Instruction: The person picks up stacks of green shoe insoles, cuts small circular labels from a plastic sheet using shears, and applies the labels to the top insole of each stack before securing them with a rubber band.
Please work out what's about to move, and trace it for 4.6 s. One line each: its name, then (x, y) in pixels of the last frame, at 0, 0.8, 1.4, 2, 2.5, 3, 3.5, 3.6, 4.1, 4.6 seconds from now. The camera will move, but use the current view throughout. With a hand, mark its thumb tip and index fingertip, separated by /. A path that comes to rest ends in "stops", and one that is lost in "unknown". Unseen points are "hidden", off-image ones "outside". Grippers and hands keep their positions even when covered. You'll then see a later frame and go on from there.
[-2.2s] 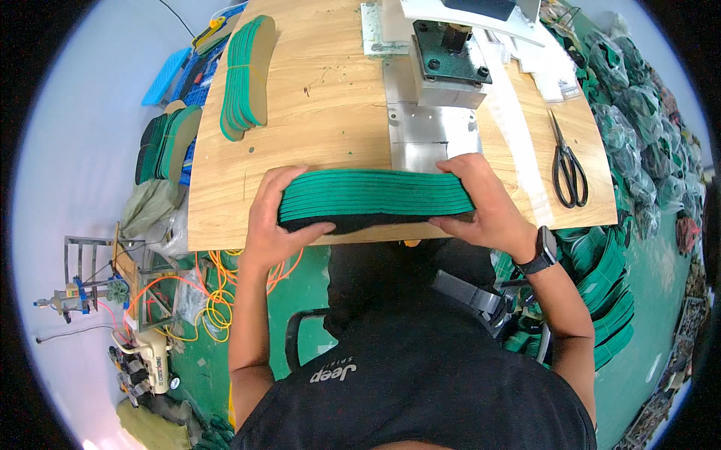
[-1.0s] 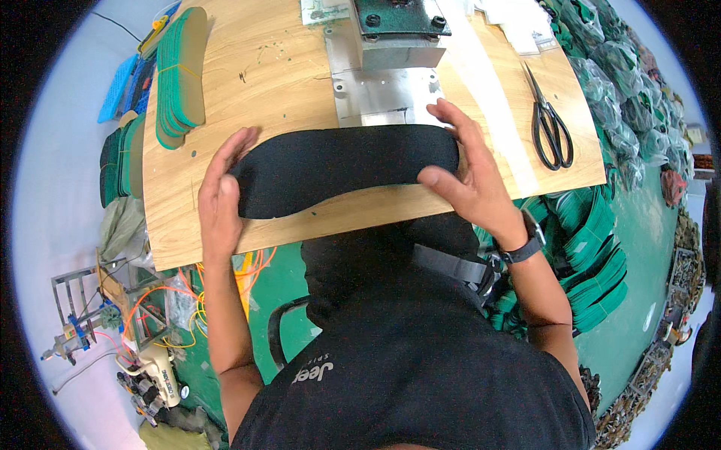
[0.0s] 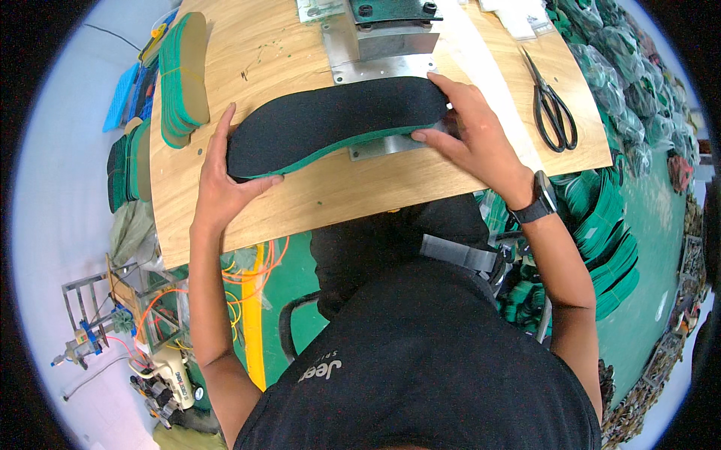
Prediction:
stack of black-topped green insoles: (336, 121) (310, 93) stops
black shears: (549, 103) (549, 103) (549, 103) (549, 103) (544, 102) (486, 237) (467, 244) (464, 243) (460, 243) (476, 249)
clear plastic label strip: (489, 81) (489, 81) (496, 106) (453, 198) (437, 172) (421, 171) (411, 181) (410, 183) (414, 197) (415, 233)
left hand: (279, 180)/(236, 107) (262, 144)/(215, 79) (173, 184)/(140, 154) (448, 151)/(451, 148) (410, 175)/(424, 180) (405, 176)/(407, 172) (397, 183)/(406, 186) (398, 187)/(407, 190) (405, 190)/(409, 192) (415, 215)/(410, 221)
right hand: (423, 137)/(435, 78) (404, 91)/(414, 60) (457, 36)/(472, 20) (451, 250)/(455, 242) (558, 125)/(563, 99) (479, 284)/(474, 205) (486, 303)/(445, 220) (486, 306)/(443, 220) (483, 303)/(439, 217) (493, 297)/(455, 234)

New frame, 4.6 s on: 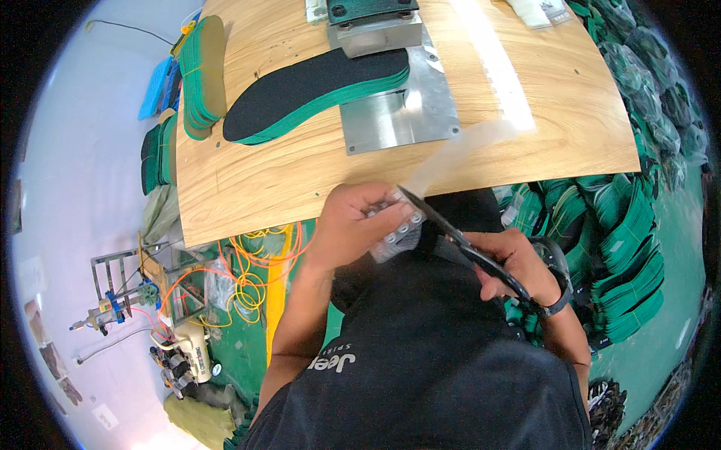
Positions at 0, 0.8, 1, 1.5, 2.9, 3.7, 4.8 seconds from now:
black shears: (471, 250) (560, 81) stops
clear plastic label strip: (399, 228) (409, 187) (390, 192) (391, 130) (375, 139) (388, 130) (404, 131)
left hand: (406, 210)/(403, 216) (392, 177)/(420, 164) (364, 163)/(397, 149) (334, 92)/(312, 52) (318, 78)/(312, 70) (295, 81)/(292, 76) (279, 68)/(284, 69)
right hand: (478, 304)/(454, 233) (436, 211)/(430, 172) (395, 190)/(389, 192) (387, 93)/(380, 106) (383, 136)/(376, 148) (389, 80)/(383, 93) (412, 77)/(402, 86)

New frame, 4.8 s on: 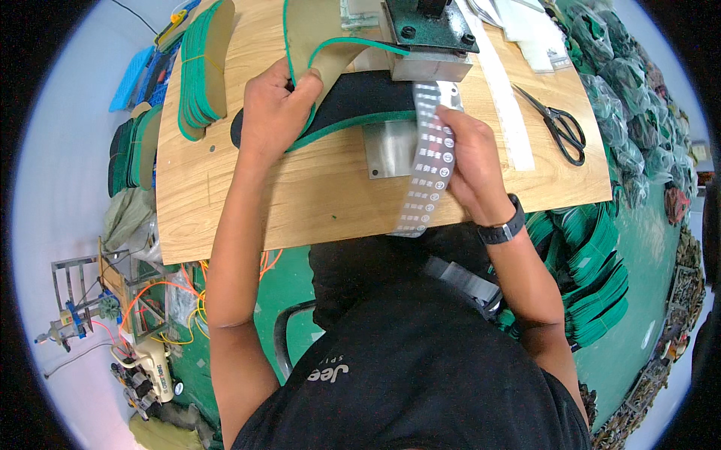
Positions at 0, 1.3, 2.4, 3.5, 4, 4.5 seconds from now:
clear plastic label strip: (430, 161) (451, 177) (419, 165) (426, 159) (424, 167) (425, 160)
left hand: (314, 73)/(312, 75) (343, 93)/(326, 87) (360, 112)/(349, 62) (311, 85)/(307, 83) (356, 116)/(349, 57) (304, 78)/(302, 81)
right hand: (443, 109)/(433, 116) (478, 120)/(466, 122) (426, 113)/(419, 130) (429, 111)/(426, 133) (432, 111)/(427, 136) (432, 111)/(428, 128)

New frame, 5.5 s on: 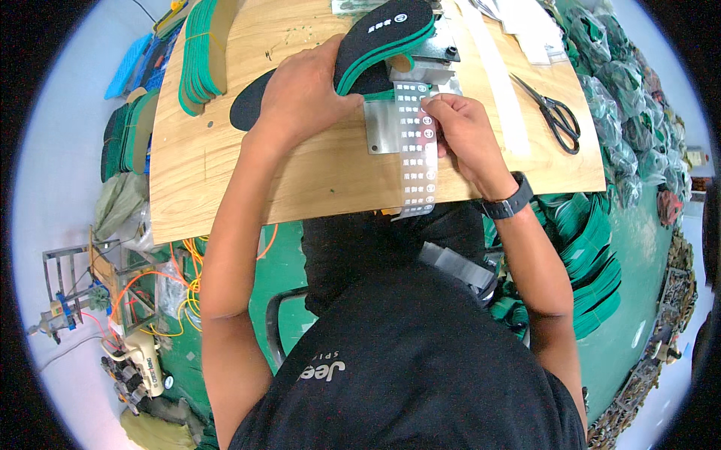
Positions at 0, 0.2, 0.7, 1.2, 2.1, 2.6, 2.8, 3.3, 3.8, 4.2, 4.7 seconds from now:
stack of black-topped green insoles: (347, 70) (341, 65) (319, 71) (324, 65) (323, 71) (329, 68) (331, 65) (345, 72) (318, 70) (324, 73) (342, 77)
clear plastic label strip: (417, 148) (439, 157) (417, 144) (431, 152) (414, 142) (421, 141) (423, 147) (418, 141) (413, 143) (417, 140) (414, 149)
left hand: (354, 90)/(346, 39) (344, 79)/(334, 43) (306, 56)/(302, 50) (316, 62)/(310, 56) (313, 66)/(308, 59) (317, 70)/(313, 54) (328, 75)/(319, 46) (351, 94)/(341, 41) (304, 64)/(299, 56) (313, 66)/(302, 61) (346, 99)/(333, 43)
right hand: (427, 98)/(422, 116) (461, 100)/(448, 106) (430, 88)/(421, 100) (459, 90)/(444, 94) (417, 96)/(418, 117) (422, 97)/(423, 113) (421, 98)/(425, 115) (426, 102)/(428, 122) (421, 96)/(427, 123) (421, 94)/(426, 118) (428, 95)/(427, 121)

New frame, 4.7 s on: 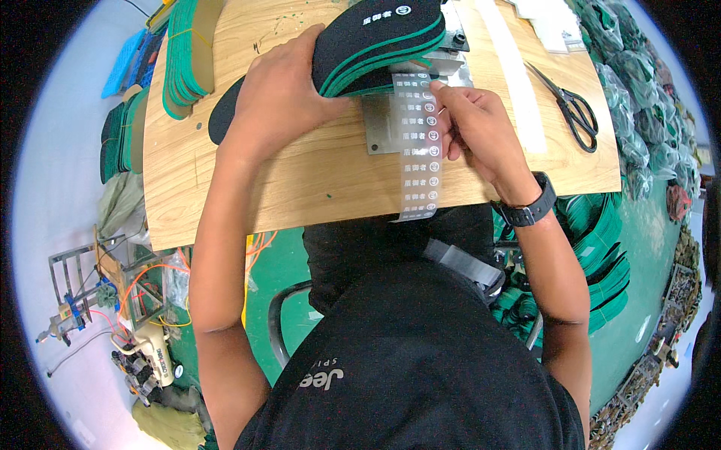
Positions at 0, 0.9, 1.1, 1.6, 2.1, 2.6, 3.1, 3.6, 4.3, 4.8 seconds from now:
stack of black-topped green insoles: (336, 67) (302, 63) (302, 64) (314, 58) (336, 62) (333, 65) (334, 65) (322, 58) (299, 59) (301, 58)
clear plastic label strip: (418, 146) (423, 138) (421, 141) (417, 150) (417, 150) (420, 139) (412, 147) (419, 167) (417, 146) (416, 142)
left hand: (341, 92)/(323, 30) (292, 61)/(282, 45) (291, 61)/(283, 45) (301, 66)/(283, 35) (334, 97)/(314, 29) (335, 95)/(310, 30) (336, 94)/(317, 28) (314, 77)/(309, 30) (290, 52)/(276, 31) (289, 57)/(278, 36)
right hand: (433, 85)/(433, 115) (422, 87)/(428, 115) (419, 87)/(426, 115) (417, 88)/(427, 119) (429, 91)/(431, 122) (427, 96)/(434, 123) (421, 99)/(427, 122) (456, 84)/(448, 104) (421, 91)/(430, 118) (415, 88)/(426, 116)

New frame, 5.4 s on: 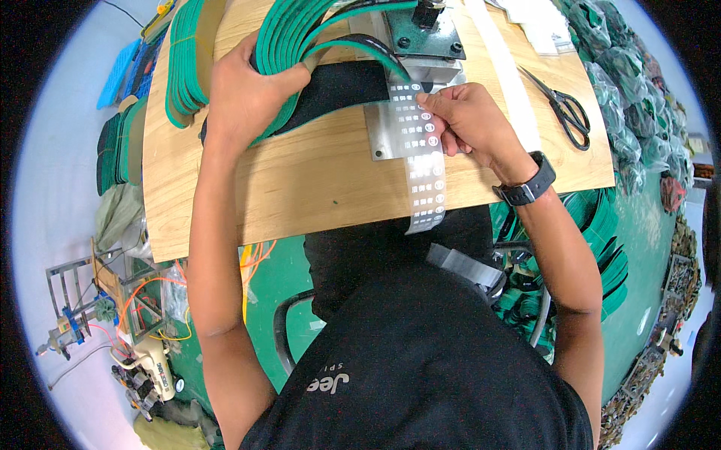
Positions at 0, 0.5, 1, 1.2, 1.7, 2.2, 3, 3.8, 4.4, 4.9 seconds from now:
stack of black-topped green insoles: (310, 65) (307, 60) (299, 71) (329, 73) (317, 110) (293, 150) (613, 94) (588, 107) (598, 114) (598, 114)
rubber-banded stack of tan and green insoles: (194, 56) (194, 56) (194, 56) (194, 56) (194, 56) (194, 56) (194, 56) (196, 45) (272, 144) (293, 230)
clear plastic label strip: (421, 155) (421, 152) (448, 157) (515, 133) (537, 99) stops
left hand: (301, 67)/(287, 44) (311, 75)/(294, 38) (304, 99)/(277, 55) (309, 94)/(285, 32) (290, 157)/(247, 96) (245, 210)/(210, 155) (138, 141)/(130, 124) (195, 39)/(173, 45) (239, 181)/(262, 144) (271, 263)/(279, 221)
right hand: (421, 99)/(429, 126) (425, 105)/(435, 129) (466, 114)/(459, 116) (537, 59)/(526, 64) (362, 169)/(367, 135) (347, 180)/(341, 122) (612, 123)/(631, 115) (604, 99)/(607, 104) (369, 207)/(349, 173) (375, 323)/(390, 284)

